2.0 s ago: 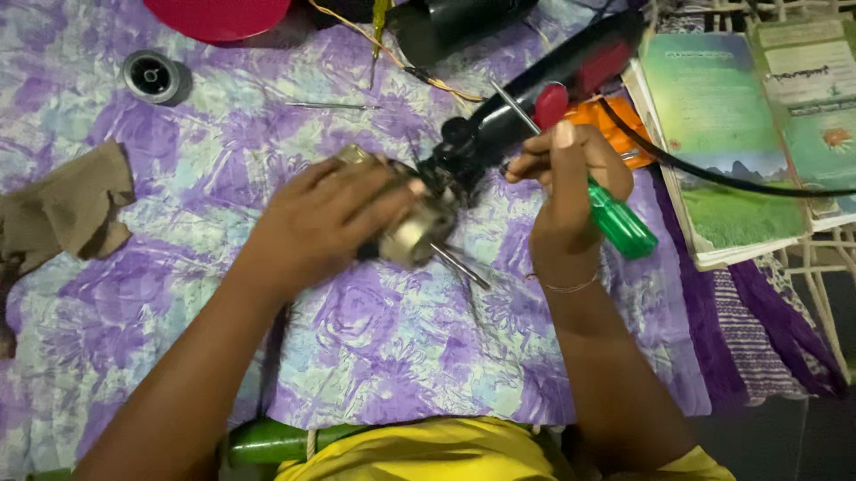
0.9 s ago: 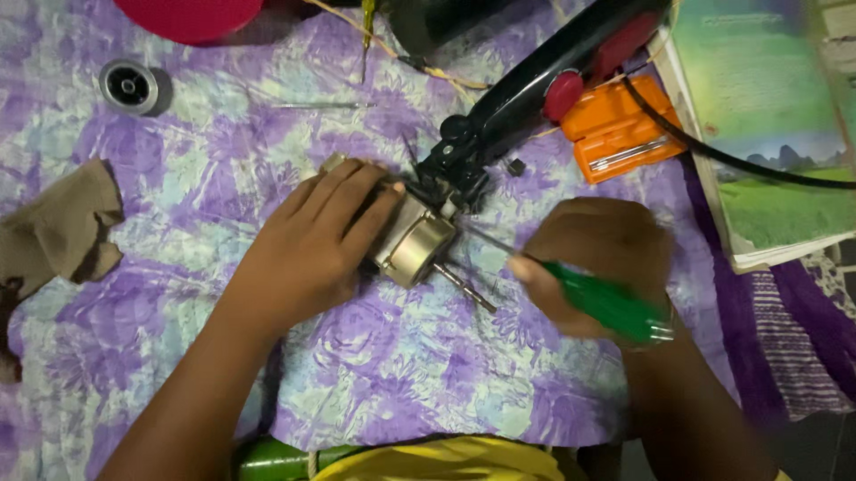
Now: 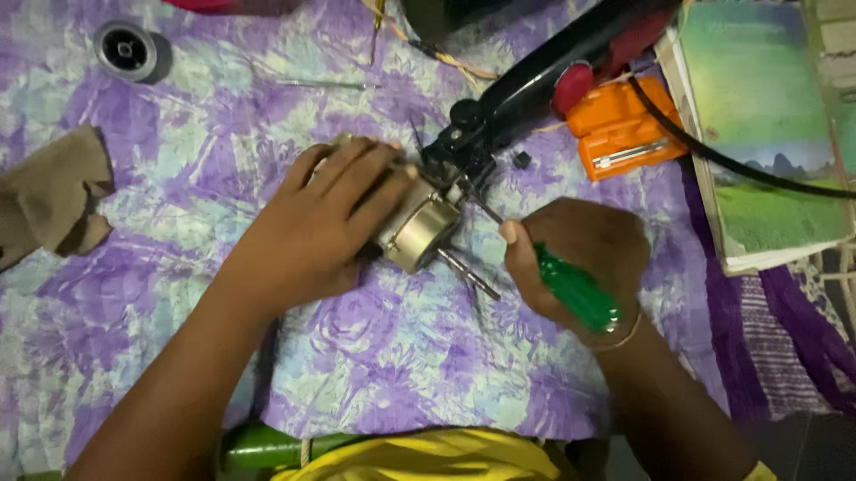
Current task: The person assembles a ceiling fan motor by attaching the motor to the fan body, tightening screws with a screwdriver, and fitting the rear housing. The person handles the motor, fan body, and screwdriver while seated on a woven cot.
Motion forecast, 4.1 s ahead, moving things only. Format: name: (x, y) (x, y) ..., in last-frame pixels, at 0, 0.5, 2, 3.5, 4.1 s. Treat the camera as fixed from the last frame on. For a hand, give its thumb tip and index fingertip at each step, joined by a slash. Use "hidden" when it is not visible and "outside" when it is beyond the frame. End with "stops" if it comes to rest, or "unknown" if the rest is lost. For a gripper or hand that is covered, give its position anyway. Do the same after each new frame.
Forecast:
metal fan motor: (407, 218) (409, 223) (371, 237) (385, 223) (375, 224)
green-handled screwdriver: (555, 270) (637, 230) (546, 179) stops
small blue brush: hidden hidden hidden (503, 236) (455, 218)
left hand: (363, 251)/(412, 171) (393, 279)/(410, 169) unknown
right hand: (501, 213)/(522, 242) (580, 174)/(600, 189) (553, 205)/(558, 177) (478, 226)/(477, 218) (446, 224)/(447, 219)

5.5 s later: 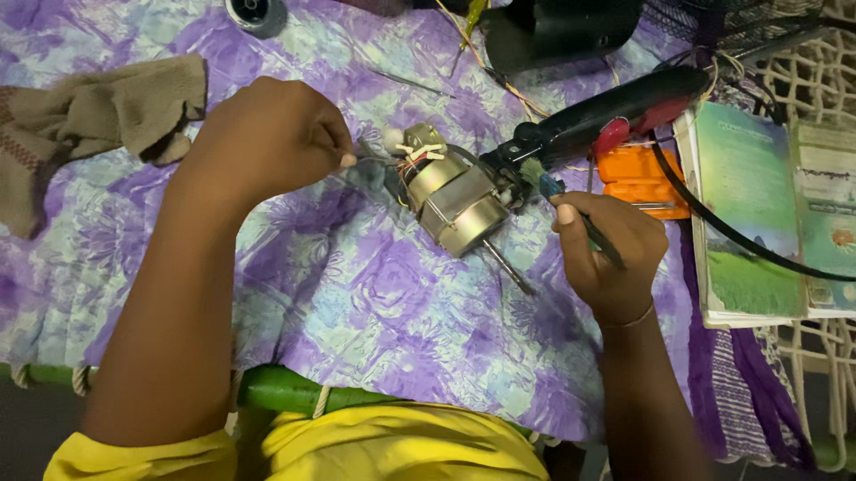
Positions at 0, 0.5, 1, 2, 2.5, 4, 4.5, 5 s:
small blue brush: (567, 207) (564, 206) (563, 206) (562, 211) (553, 247) (578, 216) (660, 205) (639, 160)
left hand: (336, 162)/(345, 149) (338, 156)/(348, 138) (353, 197)/(373, 130) (349, 170)/(378, 154) (337, 118)/(324, 110) (307, 154)/(292, 139) (314, 156)/(295, 140) (356, 167)/(355, 148)
right hand: (566, 202)/(562, 199) (564, 203)/(560, 200) (563, 203)/(557, 199) (564, 208)/(559, 209) (531, 218)/(539, 230) (568, 195)/(569, 216) (668, 179)/(679, 195) (567, 197)/(572, 170)

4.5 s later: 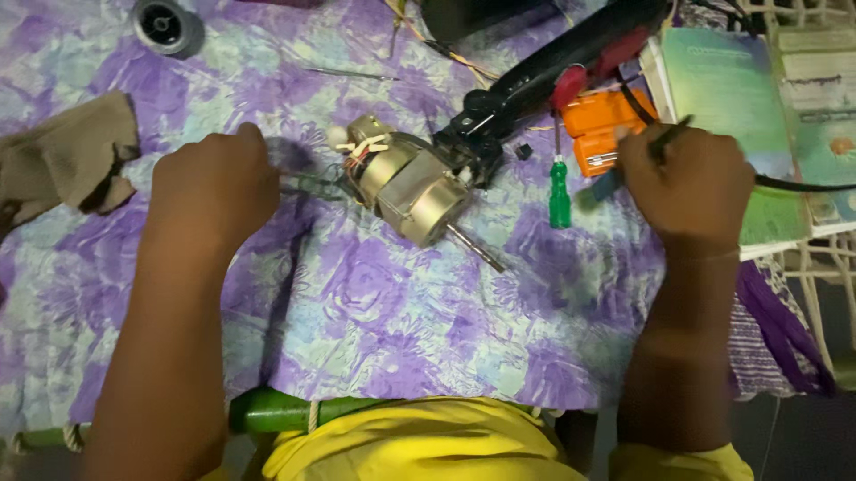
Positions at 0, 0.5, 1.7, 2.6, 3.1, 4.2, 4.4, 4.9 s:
small blue brush: (631, 163) (603, 119) stops
left hand: (265, 177)/(244, 164) (309, 180)/(305, 161) (351, 135)/(354, 145) (355, 126)/(351, 131) (367, 142)/(357, 132) stops
right hand: (630, 136)/(646, 150) (531, 172)/(532, 144) (521, 170)/(528, 168) (524, 132)/(510, 127) (524, 140)/(509, 122) (516, 159)/(521, 123) (525, 163)/(525, 134) (514, 159)/(514, 127)

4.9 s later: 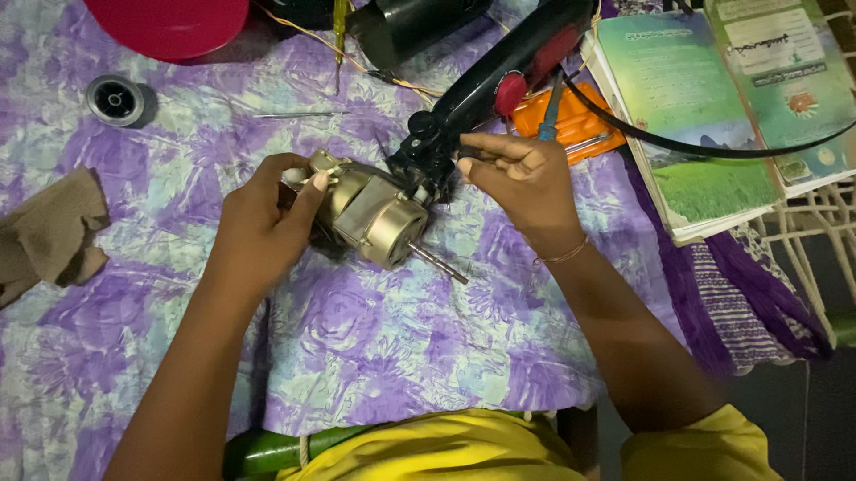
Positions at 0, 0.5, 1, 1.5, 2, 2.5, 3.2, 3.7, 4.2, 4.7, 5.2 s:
metal fan motor: (370, 212) (370, 215) (367, 209) (370, 218) (374, 207) (385, 212) (383, 214) (407, 229) (434, 251) (431, 263) (429, 243)
long black fan body: (496, 76) (496, 76) (496, 76) (496, 79) (498, 77) (511, 88) (501, 86) (525, 80) (616, 84) (644, 126) (641, 113)
left hand: (322, 180)/(305, 166) (322, 180)/(306, 165) (321, 182)/(286, 192) (351, 195)/(304, 198) (289, 158)/(305, 174) (296, 170)/(310, 176) (294, 155)/(317, 170) (320, 174)/(330, 146) (371, 225)/(370, 171) (372, 239)/(370, 195) (336, 192)/(339, 156)
right hand: (466, 170)/(462, 139) (472, 173)/(468, 152) (507, 127)/(527, 88) (526, 111)/(529, 89) (517, 94)/(512, 106) (523, 76)/(528, 108) (499, 59)/(518, 106) (531, 71)/(542, 58) (653, 83)/(631, 58) (719, 88)/(646, 68) (713, 87)/(637, 57)

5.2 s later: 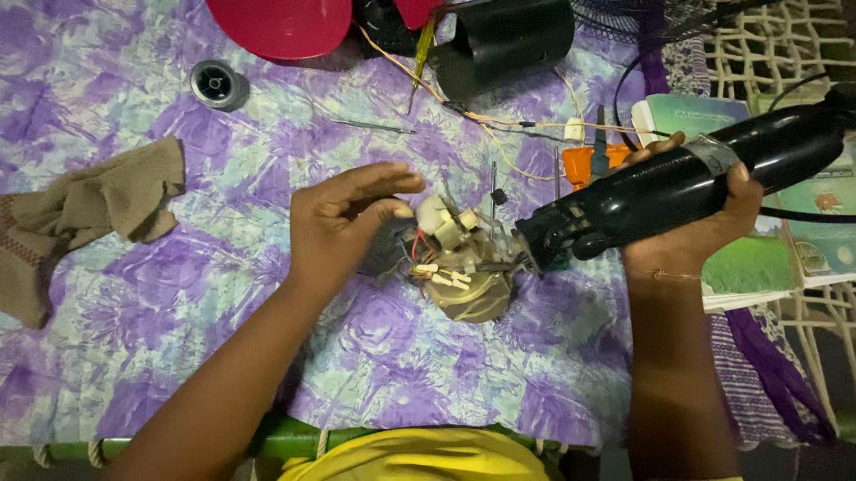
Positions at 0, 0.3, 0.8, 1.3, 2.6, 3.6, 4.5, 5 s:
metal fan motor: (463, 265) (456, 271) (445, 277) (436, 257) (428, 232) (435, 261) (323, 260) (326, 240)
long black fan body: (675, 184) (669, 193) (685, 206) (646, 203) (600, 162) (642, 178) (544, 221) (542, 220)
left hand: (396, 205)/(407, 175) (396, 214)/(413, 201) (391, 242)/(406, 222) (384, 240)/(412, 217) (419, 216)/(408, 142) (442, 250)/(428, 152) (348, 293)/(360, 201) (350, 285)/(352, 182)
right hand: (742, 173)/(678, 136) (744, 180)/(685, 151) (764, 209)/(702, 161) (742, 203)/(679, 169) (632, 139)/(607, 138) (675, 170)/(646, 151) (574, 211)/(519, 183) (571, 215)/(497, 193)

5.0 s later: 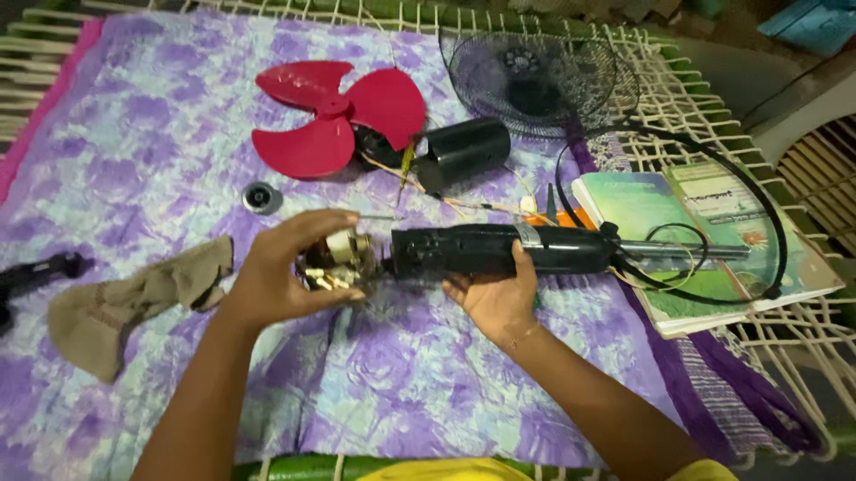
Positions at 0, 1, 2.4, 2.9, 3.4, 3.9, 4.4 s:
metal fan motor: (337, 262) (346, 245) (397, 296) (373, 290) (375, 299) (351, 267) (348, 265)
long black fan body: (503, 250) (473, 191) (501, 216) (474, 206) (473, 215) (455, 207) (450, 203)
left hand: (356, 298)/(352, 218) (362, 268)/(346, 201) (399, 344)/(411, 255) (380, 346)/(385, 245) (332, 326)/(336, 267) (313, 289)/(307, 247) (294, 294)/(290, 278)
right hand: (521, 240)/(467, 237) (499, 264)/(507, 229) (540, 213)/(553, 180) (408, 344)/(392, 279) (413, 304)/(391, 278) (387, 286)/(381, 218) (384, 284)/(381, 215)

